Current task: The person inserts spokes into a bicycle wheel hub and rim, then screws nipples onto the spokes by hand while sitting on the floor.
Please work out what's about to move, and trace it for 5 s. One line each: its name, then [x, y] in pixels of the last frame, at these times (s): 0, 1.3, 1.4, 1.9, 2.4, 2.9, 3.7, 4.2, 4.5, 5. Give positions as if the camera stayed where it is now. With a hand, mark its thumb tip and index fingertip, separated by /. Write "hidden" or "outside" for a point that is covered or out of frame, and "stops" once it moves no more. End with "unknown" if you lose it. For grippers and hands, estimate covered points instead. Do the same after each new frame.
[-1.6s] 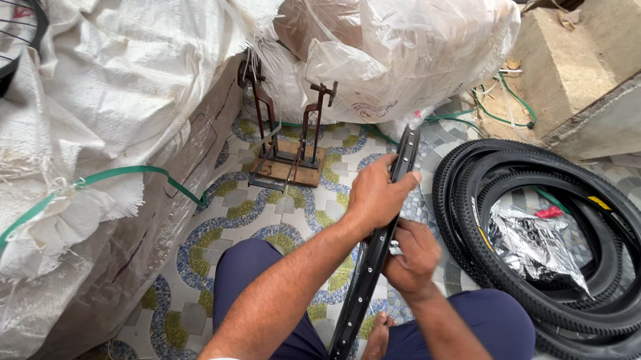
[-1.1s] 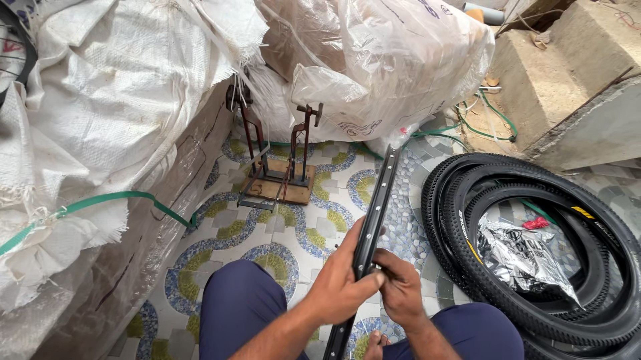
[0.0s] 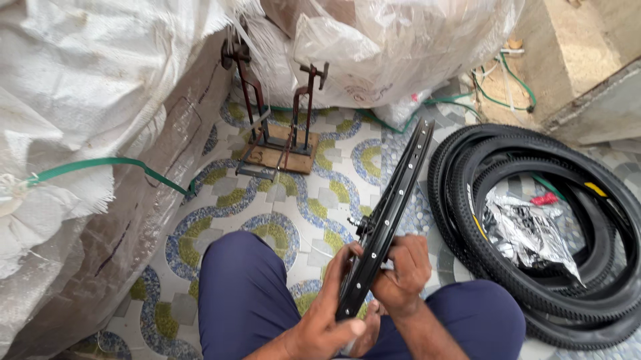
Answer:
black spoked bicycle wheel: [382, 232] [371, 240] [373, 242] [385, 238] [391, 245] [397, 247] [404, 250] [396, 243] [384, 242] [385, 235]
small silver spoke wrench: [387, 264] [389, 254] [390, 259] [396, 260] [402, 261] [407, 262] [404, 266] [402, 268] [396, 273] [372, 280]
left hand: [362, 310]/[342, 247] [325, 231]/[386, 240] [324, 229]/[386, 238] [345, 233]/[362, 257] [380, 242]/[404, 251] [372, 237]/[393, 246] [371, 236]/[414, 248] [350, 226]/[395, 244] [381, 232]/[386, 196] [371, 264]/[375, 209]
right hand: [359, 242]/[382, 251] [364, 260]/[370, 234] [365, 261]/[370, 235] [360, 238]/[375, 245] [383, 273]/[371, 232] [370, 247]/[391, 243] [399, 277]/[387, 241] [377, 247]/[397, 255] [385, 264]/[389, 252] [369, 296]/[374, 284]

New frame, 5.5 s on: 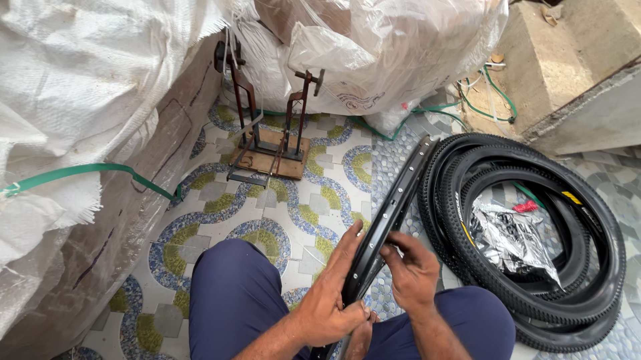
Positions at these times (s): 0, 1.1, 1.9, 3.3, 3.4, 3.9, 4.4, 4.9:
black spoked bicycle wheel: [373, 245] [395, 245] [394, 245] [395, 248] [396, 247] [400, 249] [393, 246] [392, 246]
left hand: [357, 308]/[361, 228] [364, 312]/[376, 236] [368, 311]/[377, 235] [369, 315]/[380, 239] [370, 313]/[382, 239] [368, 311]/[383, 235] [364, 312]/[375, 236] [367, 312]/[377, 237]
right hand: [384, 248]/[388, 235] [400, 275]/[378, 251] [390, 277]/[379, 242] [383, 269]/[379, 257] [376, 271]/[369, 260] [402, 282]/[379, 261] [377, 260]/[377, 244] [393, 257]/[385, 244]

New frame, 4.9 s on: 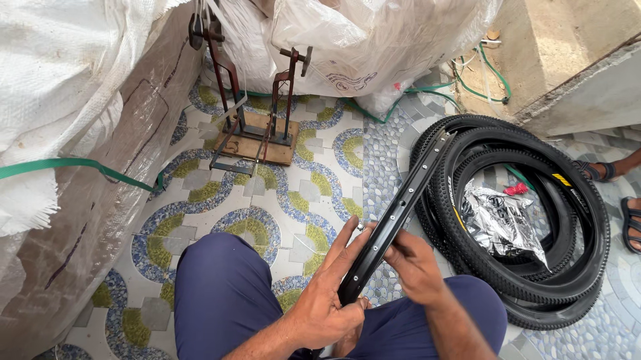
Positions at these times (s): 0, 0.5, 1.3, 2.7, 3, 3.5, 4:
left hand: [357, 307]/[367, 229] [356, 309]/[369, 230] [359, 311]/[373, 234] [364, 311]/[364, 284] [364, 311]/[364, 284] [362, 307]/[360, 280] [354, 319]/[362, 279]
right hand: [383, 246]/[375, 233] [370, 241]/[386, 239] [391, 251]/[376, 234] [390, 250]/[389, 234] [399, 255]/[392, 228] [378, 246]/[380, 231] [375, 233]/[401, 235]

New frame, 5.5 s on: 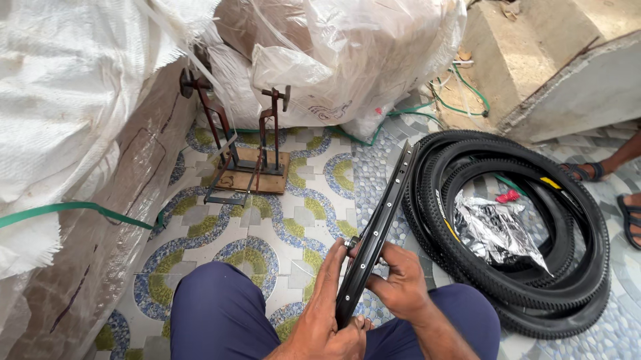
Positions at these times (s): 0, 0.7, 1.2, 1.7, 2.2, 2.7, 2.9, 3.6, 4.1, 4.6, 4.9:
small silver spoke wrench: [380, 268] [394, 239] [381, 247] [377, 253] [374, 258] [373, 265] [378, 264] hidden hidden hidden [381, 275]
left hand: [352, 321]/[337, 247] [351, 329]/[337, 275] [353, 323]/[336, 288] [358, 319]/[355, 241] [341, 308]/[343, 241] [348, 321]/[333, 240] [352, 319]/[333, 241] [348, 325]/[340, 244] [363, 320]/[342, 253] [369, 312]/[348, 243] [369, 315]/[349, 245]
right hand: [354, 281]/[352, 257] [401, 258]/[402, 244] [372, 246]/[365, 224] [405, 200]/[395, 196] [374, 267]/[379, 250] [360, 278]/[355, 248] [347, 254]/[365, 249] [364, 276]/[362, 259] [356, 270]/[367, 271] [375, 276]/[358, 259] [362, 267]/[373, 251]

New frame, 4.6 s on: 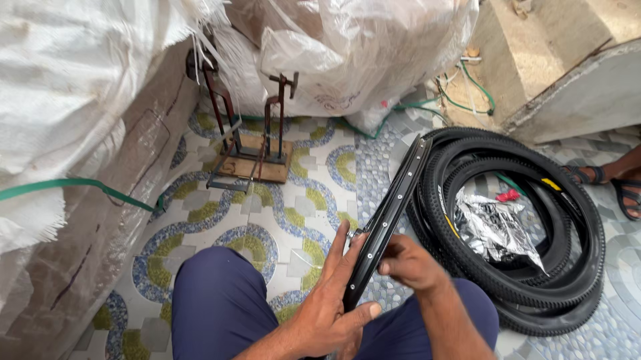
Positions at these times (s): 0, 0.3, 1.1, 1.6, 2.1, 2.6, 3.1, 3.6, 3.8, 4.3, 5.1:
right hand: [380, 270]/[363, 252] [367, 261]/[380, 246] [370, 260]/[375, 244] [380, 264]/[367, 246] [366, 265]/[365, 250] [373, 271]/[362, 239] [363, 246]/[380, 252] [374, 261]/[362, 241] [370, 257]/[380, 242] [376, 263]/[364, 240] [371, 273]/[366, 242]

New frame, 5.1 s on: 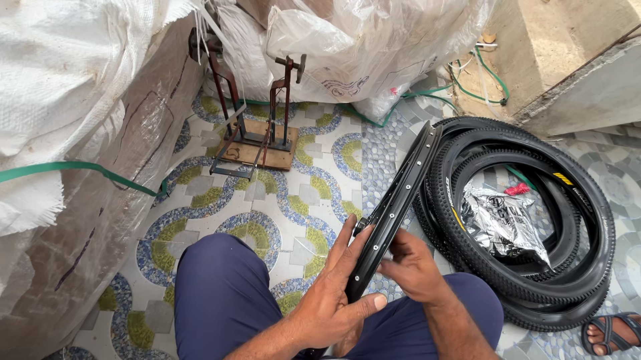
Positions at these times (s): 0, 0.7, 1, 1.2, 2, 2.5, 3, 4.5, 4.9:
black spoked bicycle wheel: [382, 233] [382, 236] [388, 236] [376, 229] [368, 233] [371, 230] [373, 226] stops
small silver spoke wrench: [388, 256] [391, 259] [393, 260] [383, 247] [385, 248] [386, 248] [389, 236] [387, 242] [391, 235]
left hand: [382, 300]/[365, 228] [388, 303]/[372, 229] [388, 300]/[373, 229] [368, 316]/[346, 244] [364, 290]/[347, 214] [377, 288]/[359, 216] [373, 283]/[359, 215] [378, 280]/[359, 212] [379, 280]/[361, 211]
right hand: [375, 265]/[371, 233] [386, 261]/[374, 234] [372, 243]/[389, 240] [379, 254]/[378, 232] [381, 231]/[363, 218] [368, 250]/[375, 229] [368, 242]/[373, 218] [373, 238]/[374, 223] [374, 243]/[375, 220]

